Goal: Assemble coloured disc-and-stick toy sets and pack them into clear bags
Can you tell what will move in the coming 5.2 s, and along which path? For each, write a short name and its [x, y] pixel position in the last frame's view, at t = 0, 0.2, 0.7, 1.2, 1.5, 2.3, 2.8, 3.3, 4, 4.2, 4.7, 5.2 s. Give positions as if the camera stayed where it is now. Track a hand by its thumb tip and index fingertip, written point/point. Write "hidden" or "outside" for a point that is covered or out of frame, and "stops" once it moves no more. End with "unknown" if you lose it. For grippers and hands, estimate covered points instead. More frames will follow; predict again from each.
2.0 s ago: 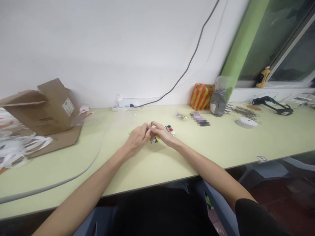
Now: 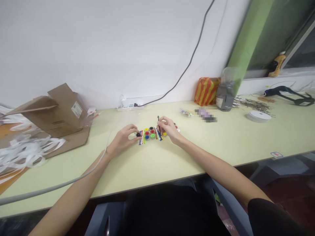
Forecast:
black plastic disc: [138, 134] [136, 135] [133, 140] [136, 140] [136, 140] [135, 140] [135, 140] [135, 140] [135, 140] [135, 140] [135, 140] hidden
black plastic stick: [159, 123] [159, 123] [158, 125] [158, 125] [158, 125] [139, 138] [140, 137] [140, 138] [140, 138] [140, 138] [140, 138] hidden
black plastic disc: [173, 125] [173, 125] [173, 125] [173, 125] [173, 125] [173, 125] [173, 125] [173, 125] [173, 125] [173, 125] [174, 124] [156, 125]
left hand: [141, 138]/[141, 135] [139, 138]/[139, 136] [135, 143]/[134, 140] [137, 142]/[135, 141] [137, 141]/[135, 141] [136, 137]/[134, 141] [136, 137]/[134, 140] [129, 120]/[129, 122] [132, 122]/[133, 117] [136, 124]/[135, 116] [138, 126]/[138, 115] [154, 132]/[153, 122]
right hand: [157, 122]/[160, 124] [157, 122]/[161, 124] [156, 124]/[160, 125] [157, 124]/[160, 125] [156, 124]/[159, 126] [140, 132]/[141, 136] [142, 130]/[145, 134] [178, 113]/[178, 119] [172, 118]/[171, 119] [174, 121]/[173, 121] [174, 122]/[174, 124] [158, 125]/[158, 125]

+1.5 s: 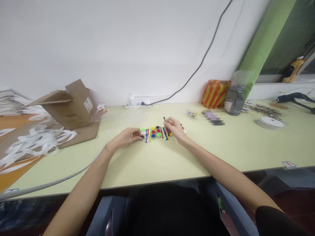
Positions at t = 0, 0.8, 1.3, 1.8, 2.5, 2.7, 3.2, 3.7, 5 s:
black plastic stick: [165, 124] [145, 136] [146, 135] [146, 136] [146, 136] [146, 136] [146, 136] hidden hidden
black plastic disc: [179, 125] [179, 125] [179, 125] [179, 125] [179, 125] [179, 125] [180, 124] [164, 123] [157, 125]
left hand: [143, 138]/[141, 138] [143, 134]/[140, 138] [142, 134]/[140, 137] [137, 117]/[137, 119] [140, 120]/[141, 115] [143, 122]/[143, 114] [145, 123]/[146, 113] [161, 130]/[160, 120] [156, 129]/[156, 126]
right hand: [164, 123]/[166, 125] [146, 129]/[147, 134] [149, 128]/[151, 132] [186, 114]/[185, 120] [178, 118]/[177, 119] [180, 121]/[179, 122] [180, 123]/[180, 125] [165, 124]/[165, 124] [178, 128]/[177, 128]

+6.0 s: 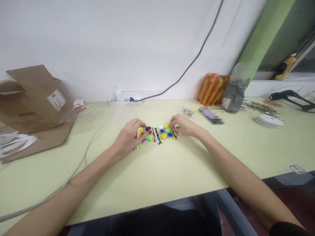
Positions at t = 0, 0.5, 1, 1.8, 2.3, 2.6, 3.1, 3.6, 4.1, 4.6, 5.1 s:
black plastic disc: [147, 128] [147, 128] [148, 129] [150, 131] stops
black plastic stick: [173, 132] [173, 132] [174, 131] [157, 136] [152, 138] [153, 139] [148, 138] stops
left hand: [148, 132]/[146, 129] [148, 132]/[147, 129] [147, 132]/[147, 130] [149, 134]/[151, 131] [150, 134]/[150, 132] [151, 137]/[153, 134] [149, 135]/[151, 136] [148, 134]/[154, 131] [146, 134]/[155, 133] [148, 134]/[154, 130] [152, 137]/[153, 132]
right hand: [172, 131]/[171, 132] [173, 127]/[171, 130] [175, 125]/[172, 128] [160, 130]/[157, 134] [159, 130]/[155, 136] [159, 131]/[154, 135] [158, 133]/[154, 135] [157, 131]/[156, 133] stops

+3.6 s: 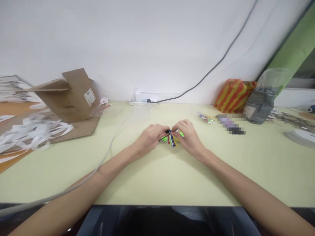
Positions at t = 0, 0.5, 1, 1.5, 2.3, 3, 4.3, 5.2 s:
black plastic disc: [168, 132] [168, 132] [168, 131] [167, 132] [174, 122] [182, 119] stops
black plastic stick: [165, 136] [165, 136] [164, 137] [164, 136] [171, 124] [181, 119] stops
red plastic disc: [196, 132] [196, 132] [196, 132] [196, 132] [196, 132] [196, 132] [169, 130] [166, 133]
left hand: [165, 134]/[170, 132] [163, 134]/[171, 133] [164, 134]/[170, 131] [168, 137]/[170, 133] [165, 132]/[168, 120] [161, 130]/[165, 117] [170, 136]/[169, 133] [166, 136]/[166, 135]
right hand: [173, 132]/[173, 134] [172, 131]/[173, 133] [171, 132]/[172, 134] [172, 131]/[172, 134] [184, 121]/[180, 125] [191, 118]/[188, 116] [169, 131]/[169, 132] [191, 132]/[192, 135]

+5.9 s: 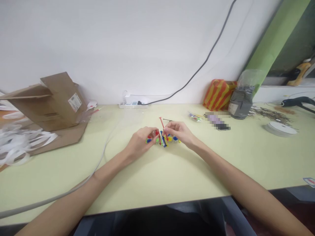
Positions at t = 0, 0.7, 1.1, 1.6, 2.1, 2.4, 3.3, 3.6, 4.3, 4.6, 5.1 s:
red plastic disc: [157, 132] [159, 132] [159, 138] [161, 127] [170, 123] [168, 122] stops
red plastic stick: [162, 125] [160, 130] [161, 137] [158, 125] [167, 122] stops
left hand: [156, 137]/[159, 133] [157, 137]/[160, 133] [155, 140]/[162, 137] [156, 135]/[158, 126] [148, 131]/[152, 121] [148, 131]/[152, 121] [149, 132]/[153, 122] [149, 132]/[154, 122] [149, 132]/[154, 122] [149, 132]/[154, 122] [153, 135]/[159, 126]
right hand: [164, 129]/[165, 133] [162, 132]/[161, 136] [158, 139]/[162, 142] [161, 125]/[162, 126] [170, 125]/[170, 124] [168, 122]/[168, 122] [178, 128]/[178, 129] [178, 129]/[179, 129] [179, 129]/[181, 130] [181, 129]/[182, 130] [188, 139]/[189, 142]

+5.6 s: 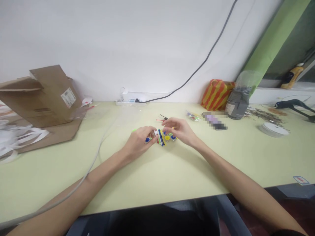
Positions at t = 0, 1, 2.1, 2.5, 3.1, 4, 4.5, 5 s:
white plastic disc: [156, 132] [153, 132] [154, 133] [154, 133] [159, 136] [158, 142] [164, 126] [164, 122]
white plastic stick: [177, 132] [177, 133] [176, 119] [177, 122] [161, 135] [156, 142] [163, 125] [161, 122]
left hand: [157, 137]/[156, 135] [155, 136]/[149, 138] [155, 137]/[153, 137] [155, 137]/[153, 137] [160, 140]/[157, 142] [159, 144]/[156, 146] [157, 136]/[159, 129] [146, 132]/[151, 118]
right hand: [165, 129]/[164, 128] [178, 130]/[177, 132] [179, 123]/[177, 125] [181, 119]/[181, 120] [161, 132]/[164, 134] [160, 138]/[166, 142] [163, 123]/[162, 126] [163, 123]/[163, 123]

